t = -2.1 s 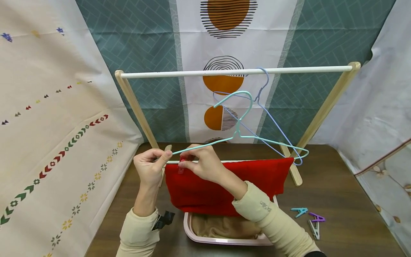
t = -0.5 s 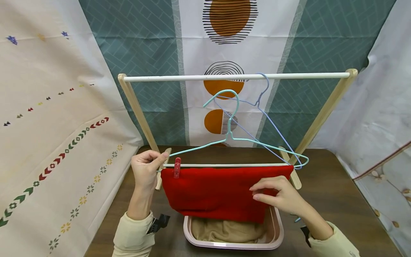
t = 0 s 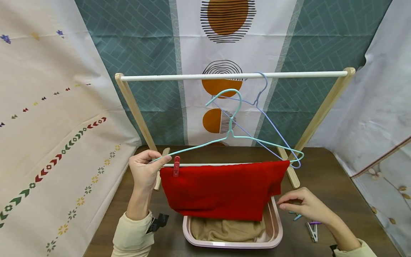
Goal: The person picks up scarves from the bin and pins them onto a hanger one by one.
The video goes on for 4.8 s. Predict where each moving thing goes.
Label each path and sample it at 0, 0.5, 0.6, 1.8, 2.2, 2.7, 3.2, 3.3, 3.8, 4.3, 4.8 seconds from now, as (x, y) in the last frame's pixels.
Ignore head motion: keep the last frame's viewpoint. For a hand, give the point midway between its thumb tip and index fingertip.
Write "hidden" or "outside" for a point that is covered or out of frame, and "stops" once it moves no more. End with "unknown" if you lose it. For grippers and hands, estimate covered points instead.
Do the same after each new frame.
teal clothespin: (297, 216) (297, 216) (297, 216) (298, 215) (299, 215) (296, 212) (294, 205) (293, 204) (290, 194) (288, 185) (290, 174)
right hand: (279, 207) (286, 203) (287, 204) (289, 216) (291, 215) (290, 210) (287, 200) (286, 199) (284, 190) (285, 178) (287, 167)

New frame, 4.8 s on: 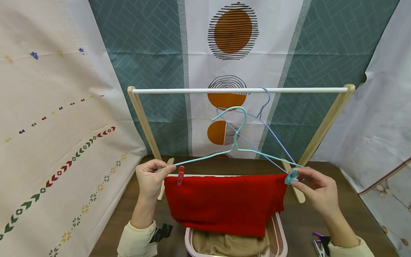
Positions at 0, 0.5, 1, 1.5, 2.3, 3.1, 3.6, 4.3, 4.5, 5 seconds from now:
mint green hanger: (234, 149) (237, 156) (234, 153) (234, 154) (231, 145) (227, 138) (214, 112) (197, 92) (193, 90) (183, 101)
red scarf: (225, 204) (225, 203) (224, 204) (224, 206) (228, 202) (226, 199) (222, 177) (209, 155) (203, 152) (196, 154)
red clothespin: (180, 176) (181, 175) (179, 176) (180, 176) (180, 169) (178, 164) (176, 139) (170, 116) (165, 113) (160, 121)
teal clothespin: (292, 177) (282, 176) (280, 176) (281, 179) (285, 177) (282, 172) (272, 150) (245, 128) (238, 126) (225, 135)
left hand: (170, 168) (169, 170) (169, 168) (169, 167) (144, 142) (144, 127) stops
right hand: (291, 177) (280, 178) (284, 175) (281, 170) (286, 164) (282, 157) (271, 132) (243, 110) (236, 109) (223, 120)

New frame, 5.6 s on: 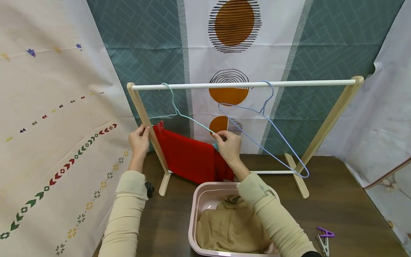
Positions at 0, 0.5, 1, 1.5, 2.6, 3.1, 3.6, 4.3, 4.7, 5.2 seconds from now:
teal clothespin: (216, 147) (212, 155) stops
left hand: (146, 125) (146, 125) (146, 126) (145, 125) (146, 126) (147, 142) (169, 157) (203, 186) (218, 203) (229, 212)
right hand: (212, 135) (212, 144) (225, 157) (246, 173) (273, 209) stops

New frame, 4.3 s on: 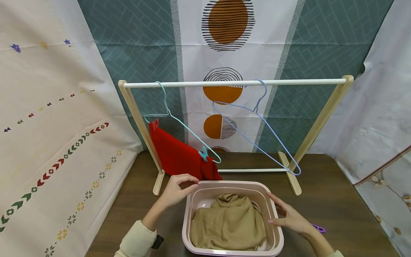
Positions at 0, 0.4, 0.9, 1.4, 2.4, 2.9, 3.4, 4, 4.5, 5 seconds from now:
tan fringed scarf: (229, 223) (229, 223) (229, 223) (231, 223) (230, 222) (229, 219) (227, 211) (229, 195) (231, 185) (228, 188)
left hand: (196, 185) (212, 202) (222, 211) (225, 217) (227, 209) (228, 200) (226, 181) (222, 158) (218, 146) (217, 148)
right hand: (266, 207) (266, 207) (267, 207) (267, 206) (267, 206) (266, 206) (267, 206) (268, 207) (268, 207) (277, 195)

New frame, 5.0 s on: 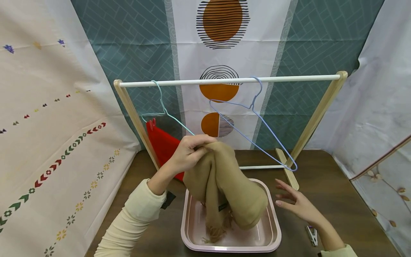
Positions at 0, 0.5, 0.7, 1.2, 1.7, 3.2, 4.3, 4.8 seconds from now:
blue wire hanger: (251, 110) (251, 110) (251, 110) (246, 111) (254, 106) (258, 106) (263, 104) (265, 103)
tan fringed scarf: (223, 186) (221, 189) (220, 191) (219, 199) (221, 213) (224, 212) (225, 207) (221, 191)
left hand: (212, 146) (212, 150) (214, 152) (217, 161) (230, 186) (211, 190) (212, 168) (214, 143)
right hand: (274, 191) (287, 163) (283, 151) (274, 145) (279, 147) (283, 148) (286, 147) (287, 146)

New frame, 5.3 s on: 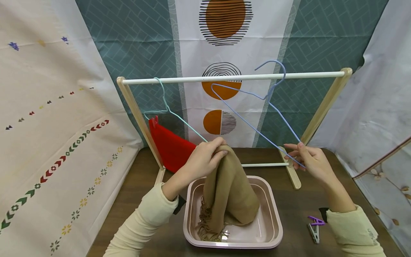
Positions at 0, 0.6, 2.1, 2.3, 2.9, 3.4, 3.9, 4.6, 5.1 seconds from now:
blue wire hanger: (266, 102) (264, 106) (266, 108) (268, 107) (266, 108) (263, 111) (263, 115) (257, 120) (256, 122)
tan fringed scarf: (228, 192) (229, 187) (236, 174) (234, 178) (231, 179) (238, 184) (232, 191) (220, 202) (226, 192)
left hand: (225, 151) (224, 141) (219, 122) (223, 133) (224, 148) (231, 144) (231, 154) (214, 181) (220, 161)
right hand: (289, 145) (289, 149) (293, 151) (293, 151) (292, 151) (292, 152) (294, 155) (293, 157) (293, 159)

